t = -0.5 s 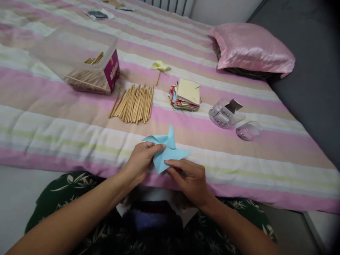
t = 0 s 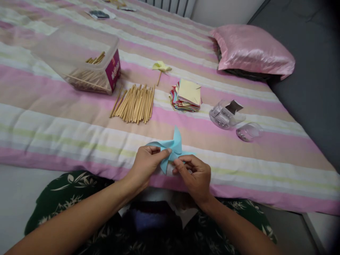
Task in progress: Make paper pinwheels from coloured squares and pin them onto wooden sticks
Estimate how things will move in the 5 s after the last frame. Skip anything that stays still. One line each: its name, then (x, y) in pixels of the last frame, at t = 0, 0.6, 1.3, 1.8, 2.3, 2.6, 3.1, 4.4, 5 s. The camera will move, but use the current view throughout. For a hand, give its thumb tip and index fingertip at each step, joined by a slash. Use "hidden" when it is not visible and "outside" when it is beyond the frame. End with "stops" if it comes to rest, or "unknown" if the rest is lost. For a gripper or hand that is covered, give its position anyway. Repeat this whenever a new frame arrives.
light blue paper pinwheel: (172, 152) (176, 151) (178, 150) (178, 150) (175, 151) (177, 151) (179, 150) (177, 151) (176, 151)
left hand: (173, 150)/(172, 155) (177, 153)/(176, 152) (178, 153)/(177, 152) (177, 154)/(177, 152) (176, 152)/(174, 154) (177, 154)/(175, 153) (179, 155)/(178, 154) (178, 152)/(176, 154) (177, 152)/(171, 158)

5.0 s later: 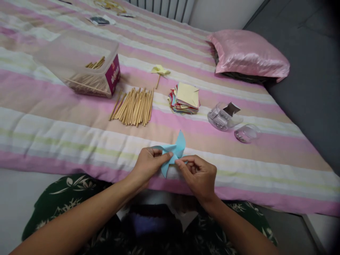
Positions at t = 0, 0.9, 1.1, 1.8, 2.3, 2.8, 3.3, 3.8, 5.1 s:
light blue paper pinwheel: (175, 154) (164, 141) (163, 142) (163, 144) stops
left hand: (175, 154)/(170, 160) (166, 144)/(163, 145) (165, 144)/(162, 146) (163, 144)/(160, 149) stops
right hand: (178, 161)/(180, 162) (239, 132)/(242, 132) (239, 135)/(239, 136) (239, 134)/(242, 136) (237, 134)/(237, 135) (233, 136)/(237, 136) (234, 137)/(237, 137) (240, 135)/(236, 137) (239, 134)/(240, 136)

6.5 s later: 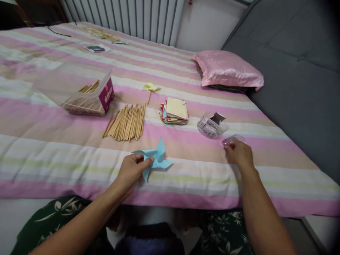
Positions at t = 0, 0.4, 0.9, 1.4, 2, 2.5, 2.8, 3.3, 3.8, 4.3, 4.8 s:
right hand: (227, 147)/(227, 146) (229, 144)/(229, 145) (231, 142)/(231, 143) (230, 143)/(231, 145) (230, 143)/(232, 145) (232, 141)/(235, 143) (231, 136)/(233, 137) (186, 154)/(185, 152) (200, 151)/(192, 149) (204, 156)/(196, 154) (205, 160)/(197, 158)

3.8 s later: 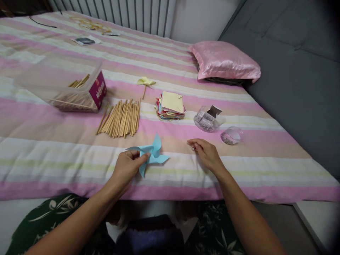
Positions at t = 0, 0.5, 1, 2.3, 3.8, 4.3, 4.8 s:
light blue paper pinwheel: (151, 154) (152, 154) (152, 155) (150, 154) (160, 158) stops
small metal pin: (193, 149) hidden hidden hidden (159, 169) stops
left hand: (152, 155)/(149, 159) (152, 155)/(149, 159) (152, 155)/(148, 160) (151, 154)/(148, 158) (160, 161)/(152, 171) (161, 163)/(159, 169) (162, 164)/(160, 169)
right hand: (196, 145)/(188, 143) (200, 150)/(193, 148) (201, 154)/(193, 152) (195, 151)/(192, 153) (161, 167)/(161, 167) stops

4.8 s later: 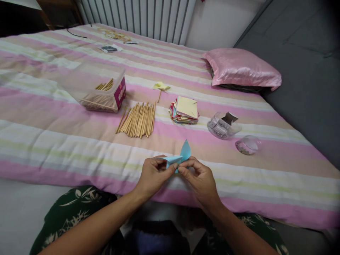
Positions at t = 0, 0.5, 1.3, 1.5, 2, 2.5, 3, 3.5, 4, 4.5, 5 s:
light blue paper pinwheel: (178, 161) (178, 162) (180, 163) (179, 163) (179, 163) (178, 163) (177, 163) (180, 162) (181, 165) (178, 166) (181, 168)
left hand: (180, 165)/(178, 170) (178, 165)/(179, 166) (178, 167)/(179, 166) (178, 167)/(179, 166) (177, 167)/(178, 166) (176, 167)/(174, 172) (175, 166)/(169, 175) (181, 167)/(181, 168) (182, 170)/(177, 170) (176, 173)/(175, 172) (180, 174)/(176, 174)
right hand: (179, 167)/(180, 169) (179, 167)/(182, 169) (178, 167)/(177, 163) (179, 167)/(176, 161) (178, 167)/(175, 162) (178, 167)/(175, 163) (177, 166)/(174, 164) (180, 166)/(177, 164) (179, 166)/(178, 167) (177, 170)/(177, 170) (179, 172)/(179, 171)

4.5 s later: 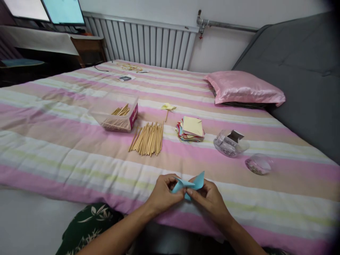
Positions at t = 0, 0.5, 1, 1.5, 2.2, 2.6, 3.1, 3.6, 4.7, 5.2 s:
light blue paper pinwheel: (188, 186) (191, 187) (197, 186) (201, 177) (204, 182) (222, 204) (223, 199) (222, 196) (224, 195) (227, 191)
wooden stick: hidden hidden hidden hidden (167, 144) (201, 177) (205, 183) (206, 184) (206, 183) (200, 182)
left hand: (186, 192)/(185, 191) (190, 193)/(187, 194) (183, 185)/(183, 182) (148, 141)/(145, 142) (164, 152)/(163, 155) (195, 185)/(193, 188) (193, 185)/(193, 190) (194, 186)/(193, 189) (192, 183)/(192, 186) (191, 183)/(192, 185)
right hand: (187, 189)/(187, 189) (189, 191)/(189, 191) (195, 185)/(195, 183) (202, 177)/(202, 176) (206, 183)/(204, 179) (223, 197)/(220, 197) (222, 193)/(223, 191) (222, 192)/(224, 191) (224, 192)/(228, 191) (226, 190)/(234, 185)

